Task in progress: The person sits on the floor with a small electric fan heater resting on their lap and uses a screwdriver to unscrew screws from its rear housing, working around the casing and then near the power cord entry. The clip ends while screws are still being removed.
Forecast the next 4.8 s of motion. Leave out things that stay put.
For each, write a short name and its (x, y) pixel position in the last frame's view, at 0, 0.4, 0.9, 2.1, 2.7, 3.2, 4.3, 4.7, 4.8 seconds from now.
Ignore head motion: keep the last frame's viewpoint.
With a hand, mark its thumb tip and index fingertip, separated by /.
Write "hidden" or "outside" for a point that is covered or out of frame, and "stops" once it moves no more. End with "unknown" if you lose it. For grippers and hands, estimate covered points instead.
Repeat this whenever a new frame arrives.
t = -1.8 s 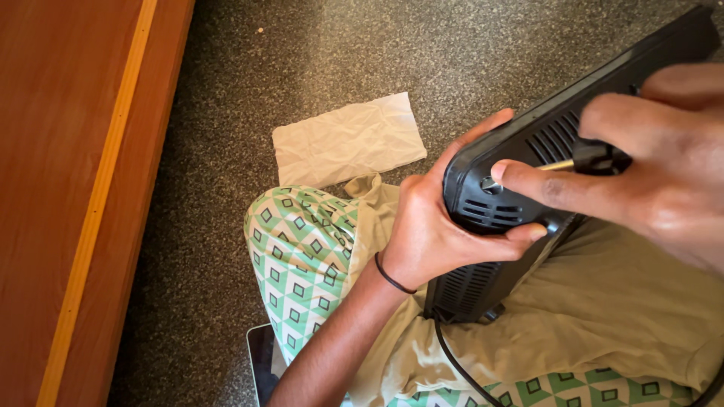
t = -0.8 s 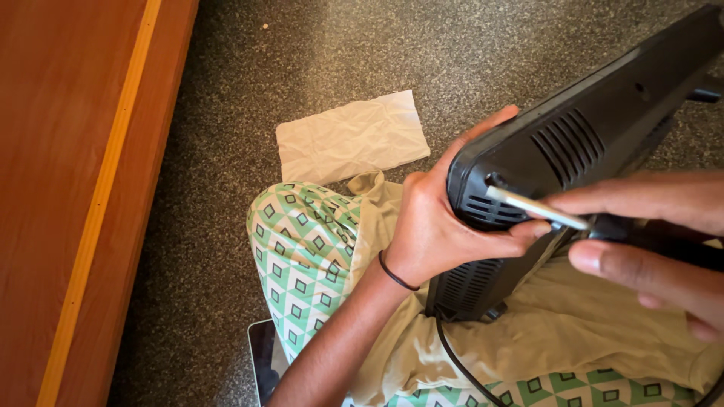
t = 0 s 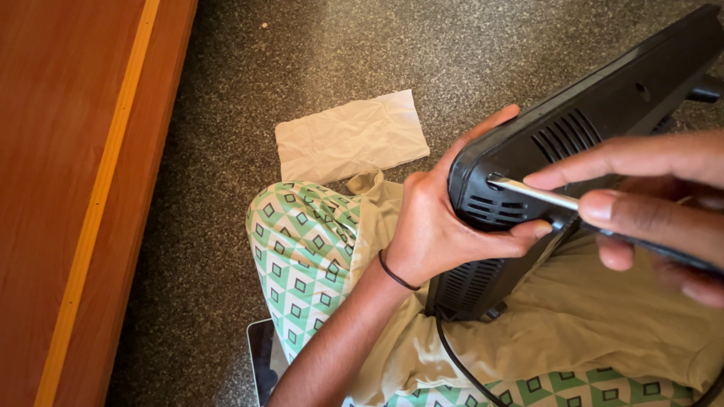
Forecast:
black electric appliance with fan vent: (554, 164) (556, 155) (552, 157) (548, 147) (532, 122) (537, 143) (534, 154) stops
black-handled screwdriver: (611, 226) (607, 212) (598, 200) (493, 170) (505, 163) (504, 178) (557, 226) (535, 231) (530, 234)
left hand: (539, 235)/(503, 119) (539, 233)/(501, 117) (533, 229)/(496, 115) (535, 226)/(494, 112) (521, 206)/(481, 109) (508, 198)/(471, 107) (515, 209)/(475, 106) (510, 210)/(470, 102) (509, 211)/(471, 104)
right hand: (568, 205)/(549, 184) (581, 198)/(558, 187) (559, 200)/(526, 188) (582, 199)/(512, 172) (551, 210)/(512, 141) (529, 214)/(523, 159) (534, 227)/(503, 165) (514, 248)/(495, 179) (510, 248)/(493, 180)

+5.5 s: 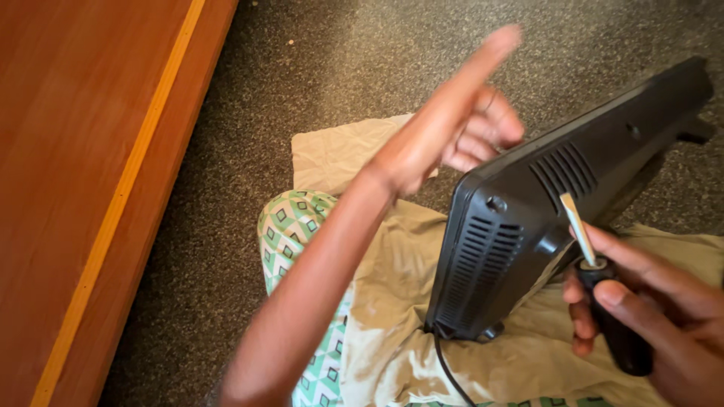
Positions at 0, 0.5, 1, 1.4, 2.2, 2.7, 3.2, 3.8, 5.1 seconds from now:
black electric appliance with fan vent: (543, 203) (553, 217) (428, 187) (399, 185) (507, 184) (501, 212) (469, 208) (464, 204) (463, 151)
black-handled screwdriver: (602, 283) (687, 255) (635, 189) (542, 167) outside (716, 255) (642, 226) (616, 229) (606, 192)
left hand: (505, 64)/(517, 124) (613, 164)/(543, 172) (349, 170)/(367, 186) (287, 167)/(328, 173) (330, 153)/(366, 141) (343, 170)/(378, 162) (358, 173)/(382, 168) (367, 161)/(392, 160) (395, 187)/(378, 162)
right hand: (608, 293)/(584, 235) (707, 253)/(689, 216) (651, 159)/(633, 163) (555, 125)/(538, 138) outside/(688, 183) (685, 201)/(671, 213) (614, 188)/(605, 209) (587, 188)/(578, 208) (617, 155)/(599, 162)

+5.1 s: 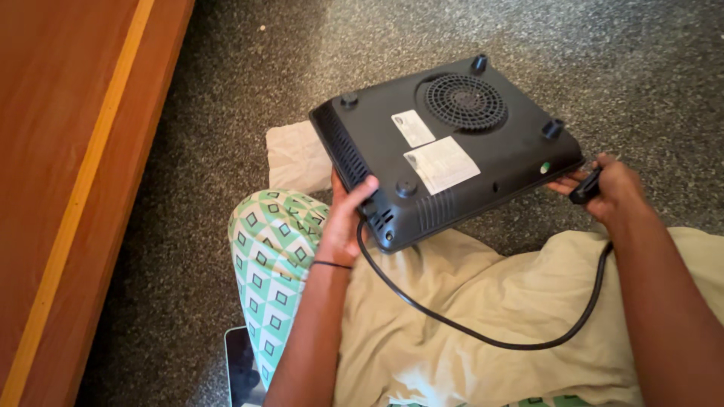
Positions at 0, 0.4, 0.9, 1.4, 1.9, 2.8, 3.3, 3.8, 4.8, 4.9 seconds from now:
black electric appliance with fan vent: (441, 147) (442, 146) (431, 141) (434, 150) (433, 152) (428, 158) stops
black-handled screwdriver: (588, 185) (594, 184) (589, 180) (472, 281) (452, 281) (461, 285) (441, 276) (447, 280) (442, 283) (441, 284)
left hand: (369, 188)/(352, 161) (380, 232)/(376, 183) (378, 235)/(382, 182) (404, 259)/(399, 206) stops
right hand: (600, 147)/(582, 155) (604, 144)/(581, 151) (575, 148)/(563, 148) (457, 293)/(446, 256) (442, 291)/(438, 268) (426, 272)/(424, 267) (433, 284)/(421, 261) (438, 291)/(423, 259) (437, 294)/(412, 262) (439, 293)/(411, 261)

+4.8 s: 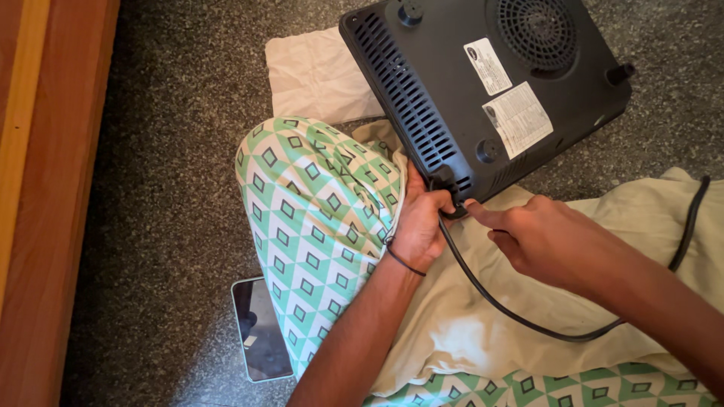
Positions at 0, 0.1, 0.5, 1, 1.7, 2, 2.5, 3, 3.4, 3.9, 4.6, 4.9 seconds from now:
black-handled screwdriver: (500, 227) (500, 228) (505, 212) (501, 194) (510, 237) (506, 232) (504, 230) (498, 224) (504, 213) (506, 195) (519, 241) (513, 244)
right hand: (494, 239)/(464, 205) (497, 238)/(464, 203) (526, 236)/(466, 200) (527, 203)/(474, 198) (480, 234)/(468, 209) (478, 233)/(470, 209) (475, 231)/(469, 207) (474, 232)/(464, 202) (521, 234)/(467, 200) (532, 203)/(474, 198) (501, 223)/(477, 201) (488, 222)/(470, 215)

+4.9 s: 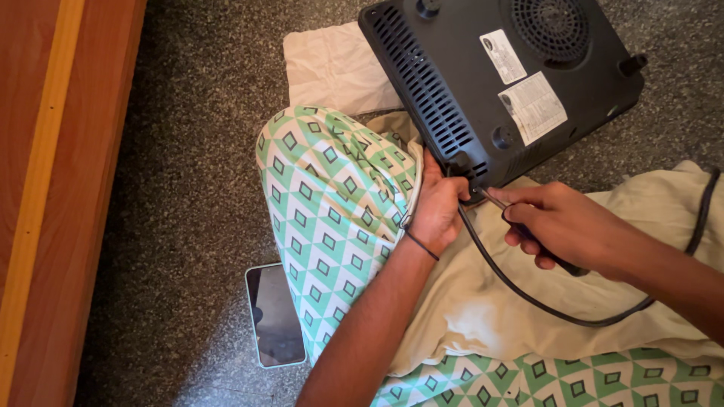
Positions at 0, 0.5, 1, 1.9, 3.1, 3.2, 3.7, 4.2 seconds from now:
black-handled screwdriver: (525, 230) (522, 216) (518, 184) (532, 235) (538, 208) (537, 220) (521, 217) (490, 178)
right hand: (500, 207)/(482, 202) (503, 213)/(486, 204) (533, 202)/(482, 186) (505, 210)/(486, 195) (520, 214)/(489, 187) (514, 214)/(491, 192) (507, 220)/(489, 201) (528, 189)/(497, 180)

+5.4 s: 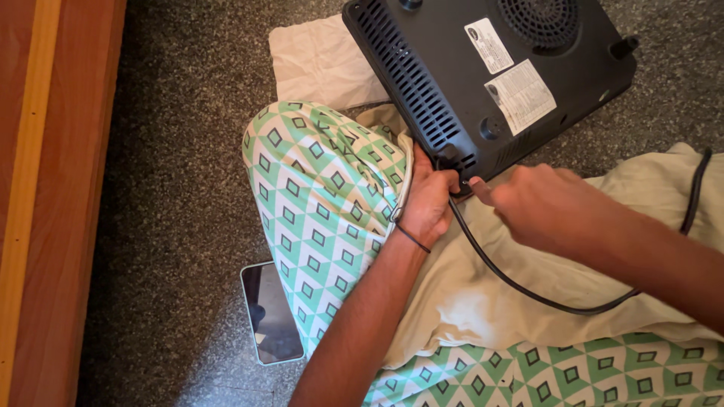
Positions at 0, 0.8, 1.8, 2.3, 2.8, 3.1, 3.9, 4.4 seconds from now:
black-handled screwdriver: (468, 188) (534, 190) (523, 196) (511, 194) (501, 174) (511, 171) (506, 201) (479, 177)
right hand: (506, 207)/(471, 179) (511, 199)/(486, 172) (490, 200)/(477, 184) (494, 205)/(476, 184) (517, 187)/(477, 173) (518, 190)/(482, 170) (478, 201)/(472, 189) (500, 194)/(488, 180)

